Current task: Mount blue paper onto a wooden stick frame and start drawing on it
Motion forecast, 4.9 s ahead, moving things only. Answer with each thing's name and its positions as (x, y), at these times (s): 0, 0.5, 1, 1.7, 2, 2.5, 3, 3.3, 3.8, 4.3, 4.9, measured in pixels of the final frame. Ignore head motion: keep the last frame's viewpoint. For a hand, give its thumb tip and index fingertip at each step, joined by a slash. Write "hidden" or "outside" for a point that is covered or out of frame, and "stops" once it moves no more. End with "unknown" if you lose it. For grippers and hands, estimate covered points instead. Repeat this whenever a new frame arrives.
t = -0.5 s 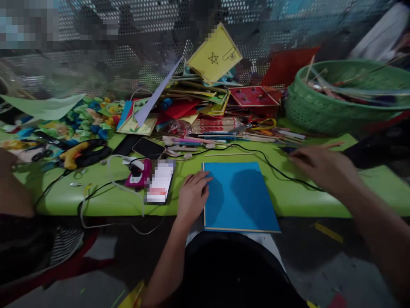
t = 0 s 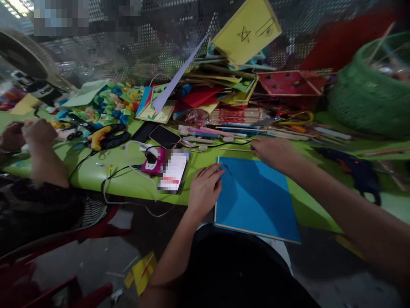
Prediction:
thin wooden stick: (238, 151) (243, 141) (248, 150) (243, 160) (243, 159) (242, 160) (244, 159) (250, 158) stops
right hand: (256, 147)/(253, 152) (255, 145)/(253, 147) (264, 155)/(260, 157) (258, 162)/(253, 163) (256, 163)/(252, 163) (254, 163)/(250, 164) (258, 157)/(254, 160) (286, 141)/(278, 145) (286, 166)/(282, 167) (281, 162)/(279, 165) (283, 162)/(276, 161)

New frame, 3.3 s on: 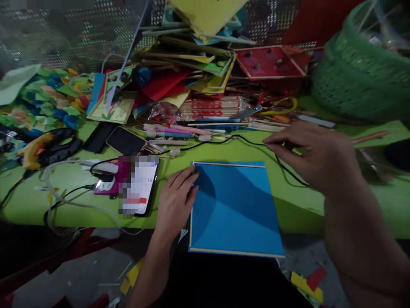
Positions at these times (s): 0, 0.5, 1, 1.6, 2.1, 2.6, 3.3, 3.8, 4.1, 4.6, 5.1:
left hand: (195, 185)/(202, 173) (196, 184)/(203, 172) (196, 184)/(204, 173) (197, 185)/(204, 172) (199, 173)/(202, 162) (204, 174)/(205, 162) (204, 174)/(205, 163) (200, 170)/(199, 159) (204, 172)/(202, 163) (203, 172)/(201, 161) (195, 169)/(193, 156)
right hand: (269, 143)/(260, 146) (270, 167)/(265, 167) (264, 162)/(262, 164) (266, 161)/(259, 159) (259, 174)/(251, 161) (252, 178)/(244, 161) (249, 181)/(240, 163) (251, 180)/(244, 158) (244, 184)/(235, 162) (245, 180)/(238, 159) (258, 171)/(251, 159)

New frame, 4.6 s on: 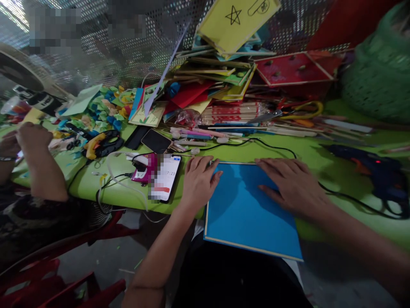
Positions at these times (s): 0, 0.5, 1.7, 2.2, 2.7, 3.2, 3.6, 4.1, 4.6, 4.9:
thin wooden stick: (245, 163) (247, 164) (228, 164) stops
left hand: (220, 169)/(219, 161) (212, 167)/(212, 156) (202, 187)/(205, 174) (205, 177)/(203, 168) (208, 179)/(205, 168) (206, 181)/(205, 167) (208, 180)/(205, 168) (203, 179)/(201, 168) (207, 181)/(201, 166) (209, 182)/(204, 168)
right hand: (262, 181)/(255, 160) (276, 173)/(270, 162) (287, 165)/(276, 155) (234, 166)/(225, 161) (233, 170)/(225, 163) (251, 157)/(241, 152) (244, 166)/(237, 161) (242, 168)/(232, 161) (250, 160)/(238, 155) (259, 154)/(250, 155)

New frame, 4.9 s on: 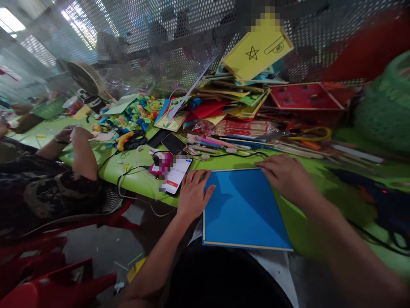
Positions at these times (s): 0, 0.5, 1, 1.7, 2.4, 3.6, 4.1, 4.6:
thin wooden stick: (236, 169) (236, 169) (236, 169) (236, 169) (236, 169) (236, 169) (226, 170) (213, 181)
left hand: (213, 184)/(211, 171) (214, 183)/(212, 171) (214, 183)/(213, 172) (212, 182)/(210, 173) (209, 180)/(208, 170) (209, 190)/(215, 179) (202, 225)/(219, 213) (248, 250)/(244, 218)
right hand: (263, 166)/(255, 167) (258, 171)/(253, 171) (251, 176)/(243, 171) (243, 180)/(236, 171) (246, 177)/(239, 170) (265, 163)/(259, 159) (273, 157)/(267, 154) (272, 159)/(266, 156)

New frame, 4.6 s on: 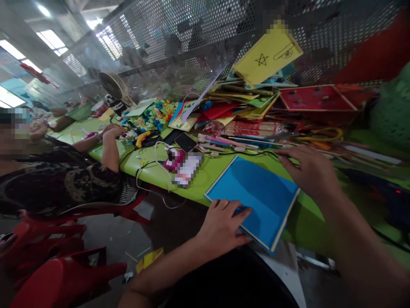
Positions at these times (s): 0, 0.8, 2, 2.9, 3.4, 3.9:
left hand: (252, 241)/(249, 211) (221, 179)/(224, 168) stops
right hand: (278, 156)/(273, 154) (280, 158)/(274, 157) (294, 208)/(289, 188) (288, 197)/(289, 201) unknown

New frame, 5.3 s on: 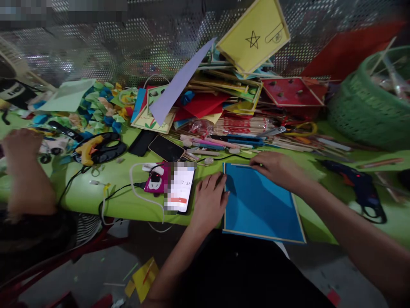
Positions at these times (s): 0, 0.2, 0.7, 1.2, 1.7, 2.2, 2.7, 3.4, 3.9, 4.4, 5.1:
thin wooden stick: (247, 166) (246, 166) (241, 165) (257, 165) (255, 167) (250, 163) (236, 165) (235, 167) (233, 168) (243, 155) (258, 145)
orange-handled cutting pliers: (300, 139) (300, 139) (300, 139) (300, 139) (300, 139) (300, 139) (300, 139) (298, 127) (308, 117) (323, 103) (295, 135)
left hand: (225, 191)/(227, 176) (226, 190)/(227, 176) (223, 190)/(225, 175) (221, 188)/(224, 173) (260, 197)/(257, 178) (283, 164)/(281, 165) (267, 148)/(267, 153) (272, 146)/(266, 154) (268, 143)/(263, 152) (269, 140)/(267, 148) (278, 138)/(272, 145)
right hand: (254, 165)/(250, 169) (248, 166)/(246, 169) (245, 165)/(242, 167) (299, 167)/(291, 169) (284, 168)/(281, 171) (295, 164)/(291, 166) (304, 133)/(296, 133) (296, 127)/(300, 130) (306, 122)/(310, 114) (337, 109)/(334, 112) (283, 155)/(264, 140)

